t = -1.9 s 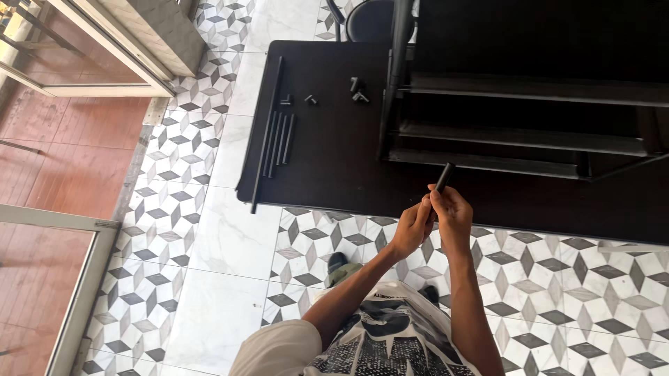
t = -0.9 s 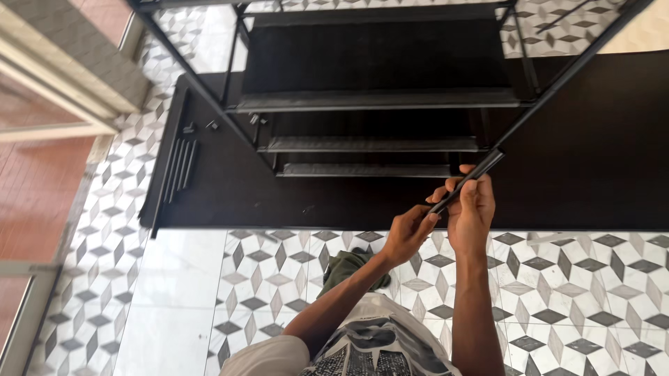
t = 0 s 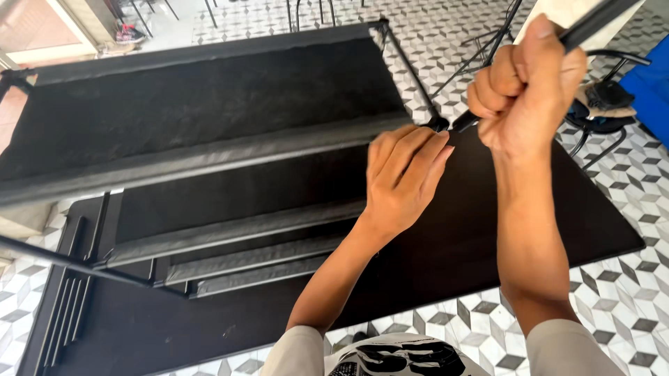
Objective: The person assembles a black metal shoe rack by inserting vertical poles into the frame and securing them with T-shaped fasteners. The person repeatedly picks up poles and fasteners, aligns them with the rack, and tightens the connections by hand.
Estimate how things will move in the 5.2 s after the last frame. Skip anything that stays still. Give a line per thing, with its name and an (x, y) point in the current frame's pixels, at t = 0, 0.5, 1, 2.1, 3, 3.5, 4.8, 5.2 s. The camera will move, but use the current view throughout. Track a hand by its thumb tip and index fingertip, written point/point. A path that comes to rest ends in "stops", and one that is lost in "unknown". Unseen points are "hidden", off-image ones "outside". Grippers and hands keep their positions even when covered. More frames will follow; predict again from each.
black metal tube: (544, 61) (504, 39) (482, 57) (482, 60) (489, 52) (497, 45) (521, 40) hidden
left hand: (452, 148)/(444, 134) (455, 131)/(437, 114) (452, 129)/(432, 125) (454, 139)/(444, 122) (458, 129)/(449, 120) (464, 130)/(464, 105) (367, 291)/(368, 279) (309, 344)/(308, 330)
right hand: (551, 20)/(533, 90) (484, 25)/(487, 71) (450, 62)/(469, 93) (452, 65)/(474, 91) (464, 24)/(474, 60) (481, 20)/(484, 51) (372, 272)/(361, 268) (315, 323)/(304, 338)

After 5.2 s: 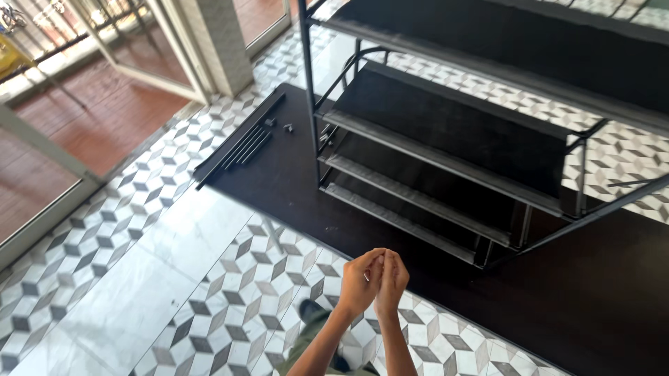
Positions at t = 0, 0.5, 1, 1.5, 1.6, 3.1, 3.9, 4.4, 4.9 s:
short black metal tube: (256, 148) (256, 148) (256, 148) (256, 148) (256, 148) (253, 144) (247, 141) (232, 161) (236, 185)
left hand: (381, 260)/(386, 250) (351, 260)/(356, 254) (303, 221)/(309, 221) (240, 198)/(246, 198) (227, 192)/(234, 193) (182, 131)/(190, 134) (220, 148)/(227, 148) (237, 148)/(239, 158) (242, 169)/(243, 183)
right hand: (390, 254)/(375, 258) (361, 244)/(352, 248) (315, 218)/(309, 222) (253, 202)/(248, 208) (243, 200)/(239, 207) (251, 159)/(258, 167) (249, 160)/(250, 159) (245, 189)/(248, 199) (246, 210)/(246, 222)

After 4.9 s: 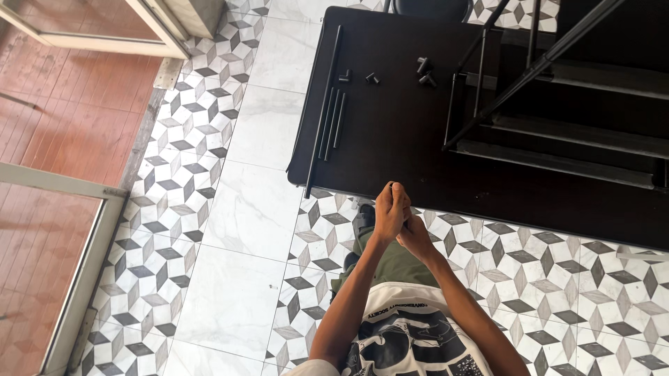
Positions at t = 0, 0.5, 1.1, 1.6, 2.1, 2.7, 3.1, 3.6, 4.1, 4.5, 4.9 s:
short black metal tube: (401, 209) (450, 201) outside outside outside outside outside outside outside outside outside
left hand: (396, 184)/(400, 199) (455, 172)/(454, 187) outside outside outside outside outside outside outside outside outside
right hand: (392, 220)/(400, 234) (428, 208)/(430, 202) (586, 122)/(589, 90) outside outside outside outside outside outside outside outside

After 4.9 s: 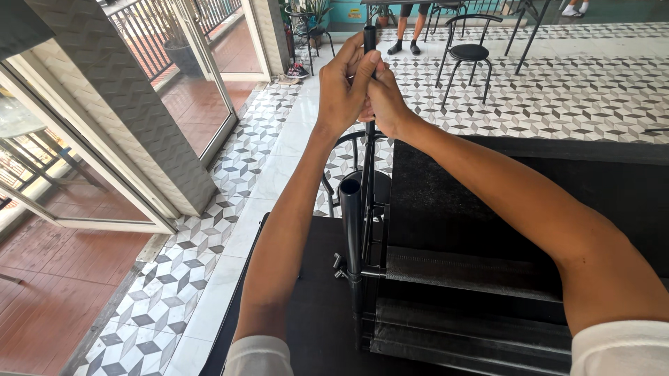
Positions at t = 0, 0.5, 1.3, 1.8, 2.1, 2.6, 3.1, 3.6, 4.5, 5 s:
short black metal tube: (370, 75) (368, 74) (357, 72) (286, 149) (282, 224) (309, 293) (288, 307) stops
left hand: (376, 55)/(373, 31) (373, 50)/(373, 28) (359, 26)/(340, 3) (279, 114)/(277, 91) (280, 206)/(275, 187) (314, 283)/(310, 269) (273, 315)/(268, 308) (260, 333)/(256, 325) (260, 334)/(251, 331) (262, 327)/(259, 325)
right hand: (358, 70)/(357, 78) (352, 90)/(361, 101) (343, 94)/(355, 112) (319, 81)/(323, 96) (381, 105)/(370, 111) (327, 312)/(326, 306) (299, 326)/(308, 316) (303, 329)/(312, 321) stops

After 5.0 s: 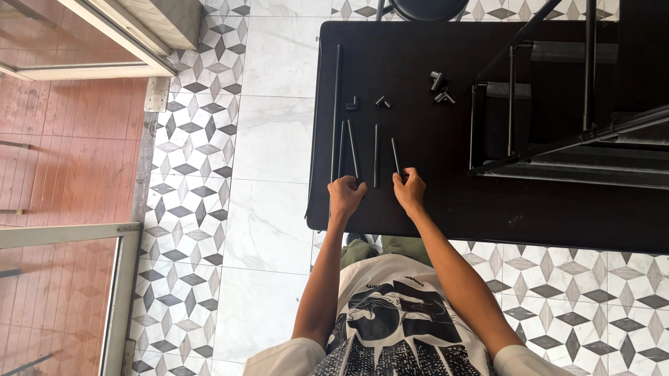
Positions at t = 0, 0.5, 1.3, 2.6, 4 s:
short black metal tube: (396, 163) (397, 158) (399, 146) stops
medium black metal tube: (353, 155) (404, 119) hidden hidden hidden
left hand: (363, 183)/(355, 181) (418, 150)/(416, 142) unknown
right hand: (395, 173)/(402, 172) (405, 168)/(418, 164) outside outside (510, 87)/(529, 78)

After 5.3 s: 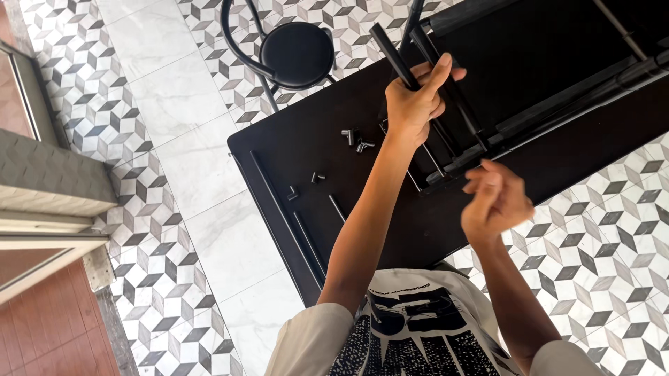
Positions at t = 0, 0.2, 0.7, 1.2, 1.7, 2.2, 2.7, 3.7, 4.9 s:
short black metal tube: (450, 87) (457, 81) (423, 99) (400, 160) (353, 228) (378, 228) (603, 219) outside outside
short black metal tube: (339, 210) (339, 210) (339, 210) (339, 210) (339, 210) (388, 269) (470, 263) outside outside
medium black metal tube: (410, 81) (423, 72) (404, 118) (339, 192) (336, 241) (348, 261) (348, 261) hidden hidden
left hand: (442, 60)/(450, 71) (457, 48)/(461, 62) (434, 104)/(429, 102) (341, 179)/(334, 172) (338, 240)/(333, 242) (361, 223)/(360, 224) (396, 178)/(396, 172) outside outside
right hand: (495, 170)/(488, 159) (544, 168)/(529, 165) (495, 176)/(496, 165) (408, 179)/(407, 164) (350, 241)/(362, 236) (371, 245)/(382, 244) (587, 215)/(565, 204) outside outside

